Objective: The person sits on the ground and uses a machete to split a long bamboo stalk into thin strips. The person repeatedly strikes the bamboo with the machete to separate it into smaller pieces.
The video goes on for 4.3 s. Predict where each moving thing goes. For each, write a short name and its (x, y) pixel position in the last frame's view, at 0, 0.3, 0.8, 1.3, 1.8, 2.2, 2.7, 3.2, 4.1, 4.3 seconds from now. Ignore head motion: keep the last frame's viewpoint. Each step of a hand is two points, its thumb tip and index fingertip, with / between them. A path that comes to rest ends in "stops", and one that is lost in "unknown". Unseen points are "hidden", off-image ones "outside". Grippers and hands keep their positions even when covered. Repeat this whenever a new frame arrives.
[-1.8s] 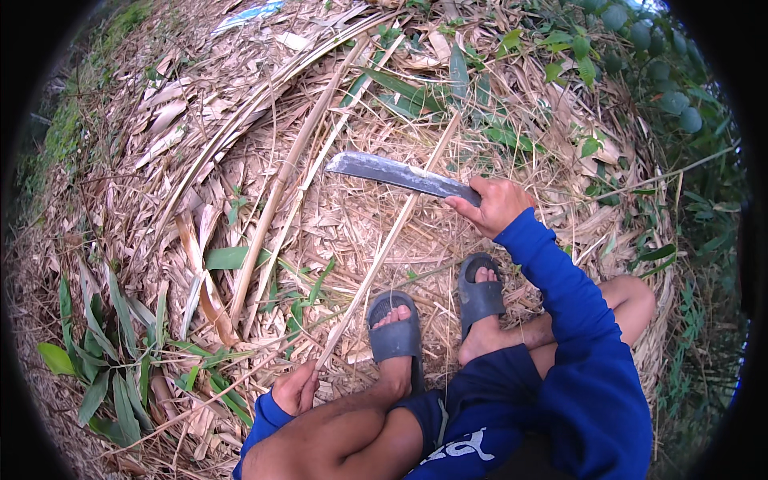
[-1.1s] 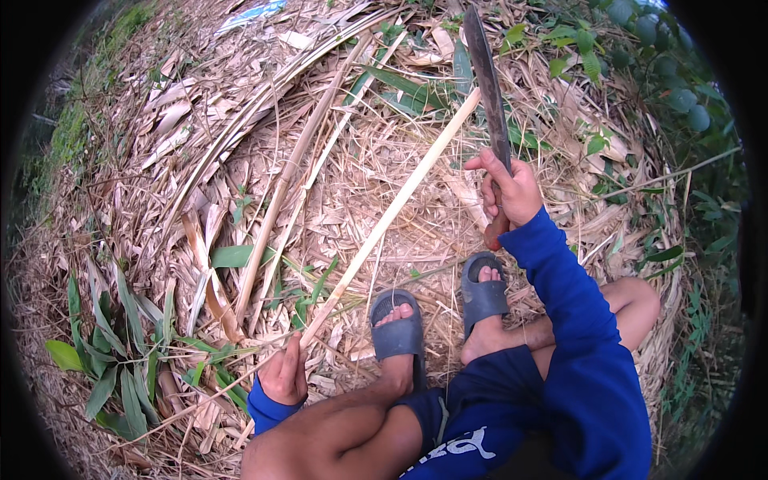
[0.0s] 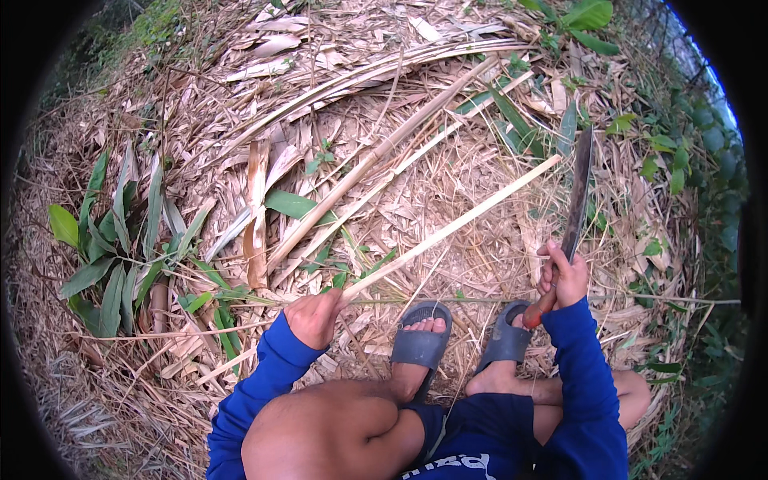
machete: (576, 216) (561, 279) (609, 290) hidden (724, 219) (708, 168) (688, 161) (683, 172) (694, 185) (693, 183)
thin pale bamboo strip: (414, 252) (363, 168) (349, 79) (349, 79) (349, 79) (349, 79) (349, 79) (349, 79) hidden hidden
wide tan bamboo slat: (374, 156) (374, 156) (374, 156) (374, 156) (374, 156) (365, 160) (370, 161) (392, 148) (414, 122) (437, 93)
left hand: (336, 305)/(338, 293) (313, 212)/(309, 198) (330, 153)/(328, 144) (342, 233)/(335, 219) (306, 208)/(295, 198) (280, 257)/(277, 247) (294, 265)/(288, 258) (294, 261)/(295, 253) (212, 240)/(203, 232) (192, 196)/(190, 200)
right hand: (553, 240)/(543, 254) (548, 319)/(541, 325) (588, 342)/(580, 336) (712, 340)/(716, 297) (699, 296)/(690, 247) (687, 249)/(682, 213) (672, 225)/(665, 195) (664, 223)/(655, 196) (669, 250)/(663, 218) (668, 254)/(660, 218)

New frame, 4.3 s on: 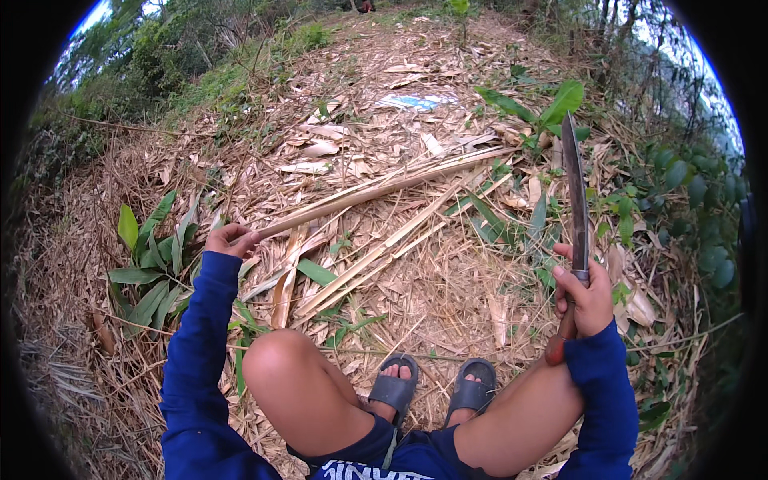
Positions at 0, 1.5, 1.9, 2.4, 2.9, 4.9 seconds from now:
machete: (577, 210) (563, 213) (477, 216) (420, 231) (402, 264) (465, 190)
wide tan bamboo slat: (366, 194) (346, 196) (324, 210) (296, 216) (254, 206) hidden
left hand: (255, 235)/(252, 238) (151, 180)/(169, 166) (135, 200)/(167, 158) (104, 263)/(162, 195) (132, 230)/(155, 188) unknown
right hand: (558, 270)/(557, 250) (544, 275)/(548, 253) (492, 289)/(497, 267) (468, 302)/(465, 282) (468, 323)/(457, 293) (489, 254)/(488, 253)

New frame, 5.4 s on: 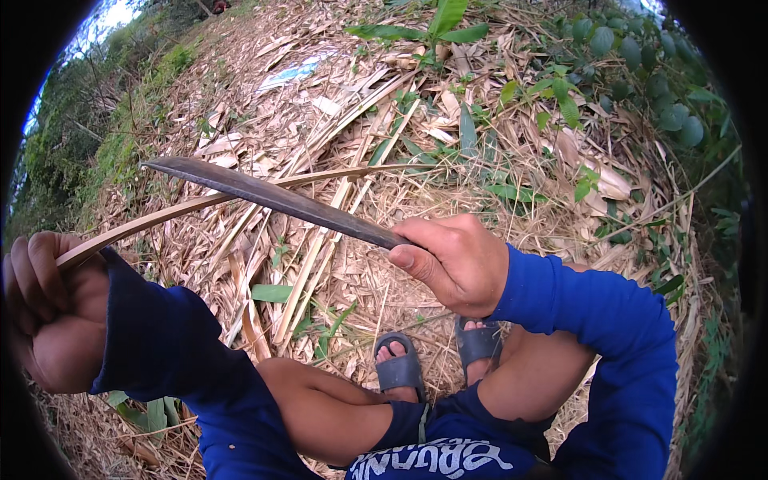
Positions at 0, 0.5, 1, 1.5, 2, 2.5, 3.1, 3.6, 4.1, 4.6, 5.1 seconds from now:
machete: (294, 205) (315, 216) (381, 189) (422, 184) (353, 213) (351, 229) (380, 151) (442, 161) (349, 169) (335, 181) (298, 205)
wide tan bamboo slat: (228, 196) (270, 238) (334, 258) (312, 246) (313, 261) (331, 265) (286, 213) (254, 185) (256, 160) (272, 180) (284, 185)
right hand: (395, 246)/(414, 252) (410, 242)/(429, 261) (437, 218)/(460, 243) (454, 216)/(476, 237) (427, 246)/(452, 263) (439, 231)/(472, 252) (438, 186)/(467, 218) (463, 186)/(495, 213) (425, 234)/(432, 227) (420, 242)/(428, 229) (420, 235)/(428, 229)

